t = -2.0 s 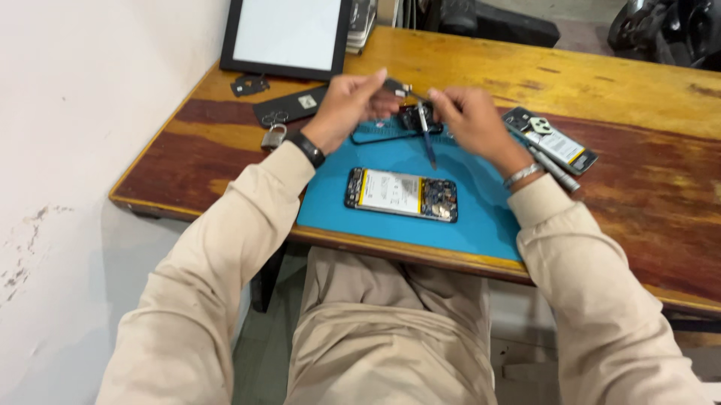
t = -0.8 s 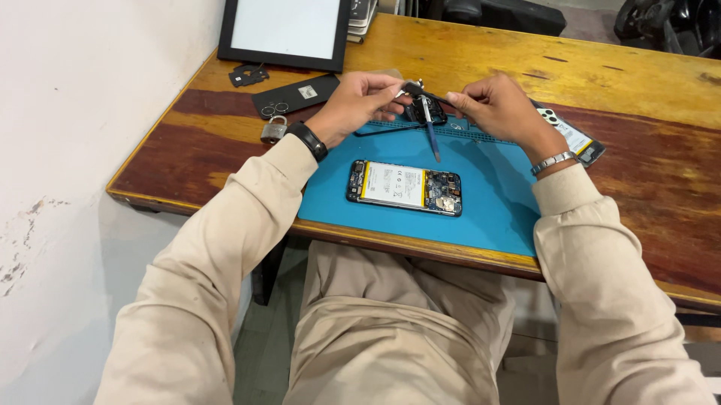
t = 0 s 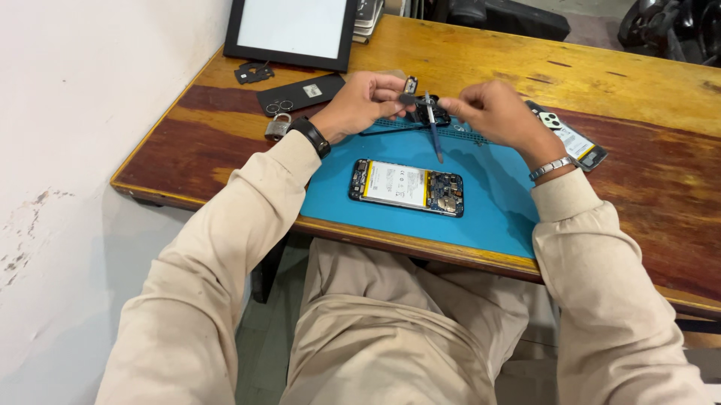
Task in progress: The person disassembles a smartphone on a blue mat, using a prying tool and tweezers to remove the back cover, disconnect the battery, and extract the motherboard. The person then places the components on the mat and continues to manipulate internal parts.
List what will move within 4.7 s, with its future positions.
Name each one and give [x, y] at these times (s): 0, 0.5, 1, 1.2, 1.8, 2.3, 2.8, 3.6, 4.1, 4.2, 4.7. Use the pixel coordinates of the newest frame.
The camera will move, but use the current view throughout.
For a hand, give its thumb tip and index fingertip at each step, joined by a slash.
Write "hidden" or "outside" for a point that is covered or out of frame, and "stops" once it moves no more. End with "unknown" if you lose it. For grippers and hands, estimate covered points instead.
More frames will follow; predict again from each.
black cleaning brush: [437, 105] [436, 90] [428, 95] [426, 102] [426, 107] [435, 91] [431, 96] [449, 103] [453, 99] [445, 106] [460, 92]
right hand: [444, 99]/[467, 117] [439, 89]/[459, 111] [430, 93]/[453, 116] [432, 96]/[453, 119] [428, 99]/[450, 120] [438, 88]/[458, 111] [432, 95]/[452, 115] [455, 108]/[479, 106] [456, 98]/[481, 101] [450, 106]/[474, 107] [466, 87]/[488, 100]

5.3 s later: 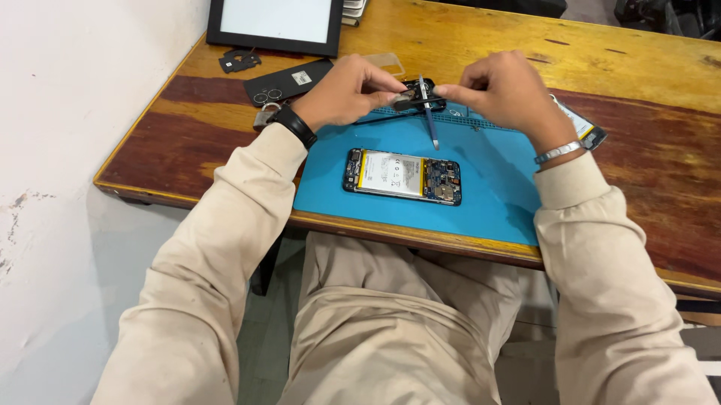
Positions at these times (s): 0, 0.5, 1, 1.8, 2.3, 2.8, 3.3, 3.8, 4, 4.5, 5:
black cleaning brush: [436, 98] [478, 73] [382, 164] [385, 155] [391, 142] [404, 151] [446, 153] [477, 162] [476, 154] [473, 162] [475, 162]
left hand: [396, 98]/[408, 88] [389, 106]/[392, 94] [392, 113]/[393, 103] [394, 115]/[397, 108] [388, 112]/[396, 107] [390, 108]/[400, 105] [396, 111]/[395, 111] [412, 158]/[403, 112] [410, 160]/[405, 113] [408, 161]/[406, 114] [411, 163]/[413, 115]
right hand: [439, 94]/[465, 94] [481, 63]/[505, 75] [387, 167]/[422, 166] [388, 152]/[427, 154] [392, 144]/[428, 140] [401, 149]/[442, 150] [442, 155]/[476, 157] [469, 162]/[510, 154] [470, 158]/[511, 154] [468, 166]/[506, 160] [472, 165]/[509, 160]

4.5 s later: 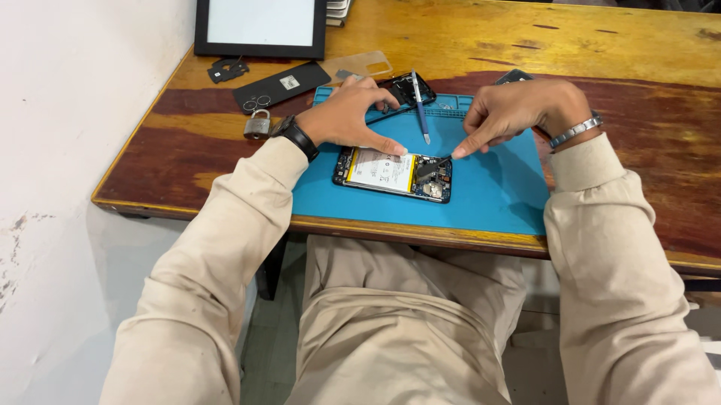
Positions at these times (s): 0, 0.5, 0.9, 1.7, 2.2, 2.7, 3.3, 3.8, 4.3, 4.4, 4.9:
black cleaning brush: [454, 156] [457, 156] [468, 122] [478, 135] stops
opened smartphone with white battery: [392, 174] [392, 174] [392, 178] [388, 180] [388, 180] [381, 171] [376, 160] stops
blue-handled metal pry tool: [420, 108] [420, 108] [420, 108] [415, 103] [451, 116] [451, 118] [442, 140] [442, 143] [451, 140] [450, 140] [442, 138]
phone motherboard: [433, 179] [433, 179] [433, 179] [433, 179] [433, 179] [420, 173] [414, 157] stops
left hand: [396, 158]/[392, 111] [399, 160]/[399, 112] [405, 206]/[409, 158] [410, 135]/[391, 134] [404, 181]/[410, 149] [398, 198]/[402, 152] [394, 186]/[385, 141] stops
right hand: [457, 159]/[495, 150] [461, 158]/[498, 149] [469, 125]/[500, 129] [425, 120]/[435, 112] [458, 127]/[455, 119] [451, 118]/[452, 124] [445, 147]/[456, 150] [445, 150]/[451, 152] [444, 142]/[452, 144] stops

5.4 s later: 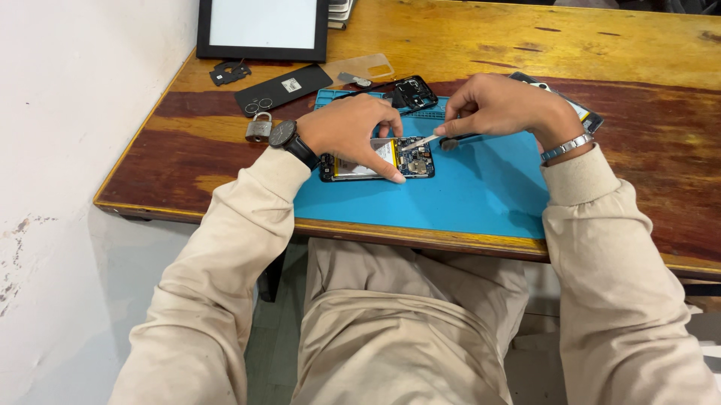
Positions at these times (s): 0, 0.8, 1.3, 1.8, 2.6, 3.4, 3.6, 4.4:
blue-handled metal pry tool: [439, 135] [452, 135] [452, 147] [462, 146] [468, 146] [463, 110] [474, 89] [451, 99]
left hand: [394, 186]/[385, 142] [396, 184]/[402, 146] [398, 186]/[395, 151] [397, 189]/[393, 162] [398, 189]/[392, 170] stops
right hand: [438, 134]/[452, 137] [450, 134]/[462, 137] [452, 150]/[467, 150] [467, 149]/[469, 149] [472, 145]/[473, 144] [469, 102]/[468, 93] [468, 71]/[468, 74] [445, 91]/[461, 99]

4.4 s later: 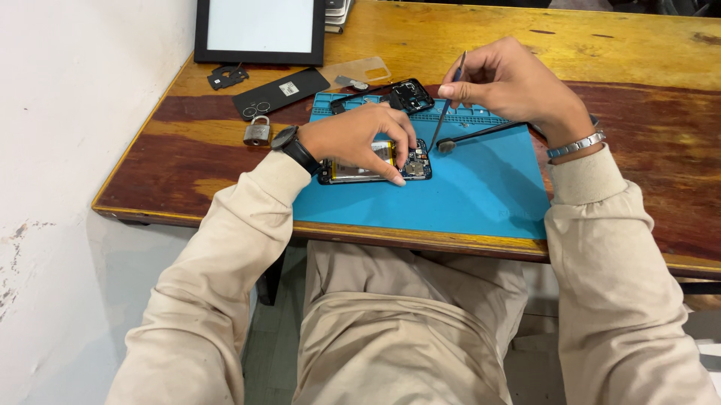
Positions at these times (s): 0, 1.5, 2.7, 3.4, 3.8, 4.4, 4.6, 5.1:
black cleaning brush: [483, 133] [483, 133] [483, 133] [483, 133] [480, 127] [461, 142] [467, 140] [474, 129]
blue-handled metal pry tool: [448, 99] [458, 99] [498, 39] [472, 96] [502, 97] [485, 104] [493, 101] [508, 91]
phone motherboard: [416, 161] [416, 161] [404, 120] [392, 122] [391, 126] [394, 137] [396, 141] [405, 136]
left hand: [398, 188]/[394, 169] [403, 187]/[403, 161] [408, 151]/[419, 95] [409, 123]/[405, 108] [405, 116]/[409, 106] [403, 121]/[411, 122] [409, 124]/[416, 122] [412, 126]/[411, 133]
right hand: [443, 91]/[459, 99] [458, 79]/[455, 95] [483, 38]/[484, 70] [448, 128]/[454, 123] [482, 133]/[481, 124] [461, 142]/[464, 155] [466, 141]/[472, 151] [477, 130]/[479, 143]

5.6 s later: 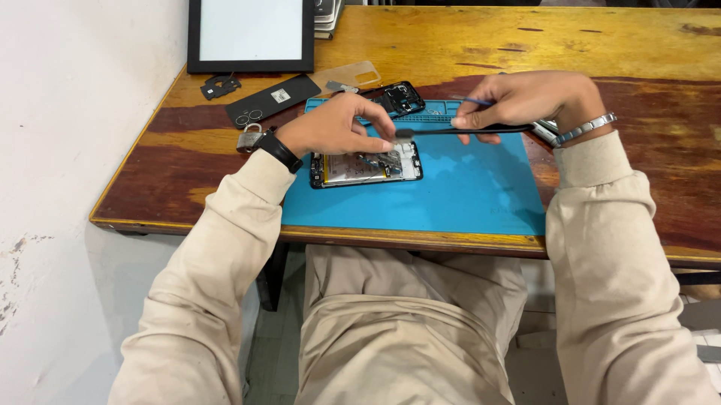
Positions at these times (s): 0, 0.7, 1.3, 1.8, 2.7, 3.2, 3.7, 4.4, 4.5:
black cleaning brush: [458, 132] [427, 148] [432, 141] [425, 142] [424, 147] [421, 139] [417, 139] [399, 158] [407, 154]
blue-handled metal pry tool: [482, 102] [448, 117] [454, 104] [449, 108] [452, 109] [449, 100] [446, 103] [417, 128] [427, 121]
left hand: [389, 147]/[393, 138] [371, 181]/[379, 149] [370, 184]/[381, 148] [363, 189]/[386, 149] stops
right hand: [453, 127]/[468, 145] [421, 146]/[452, 157] [425, 142]/[463, 147] [417, 143]/[453, 149] [421, 147]/[454, 148] [420, 143]/[454, 139] [414, 142]/[450, 141] [393, 158]/[428, 164] [401, 154]/[434, 158]

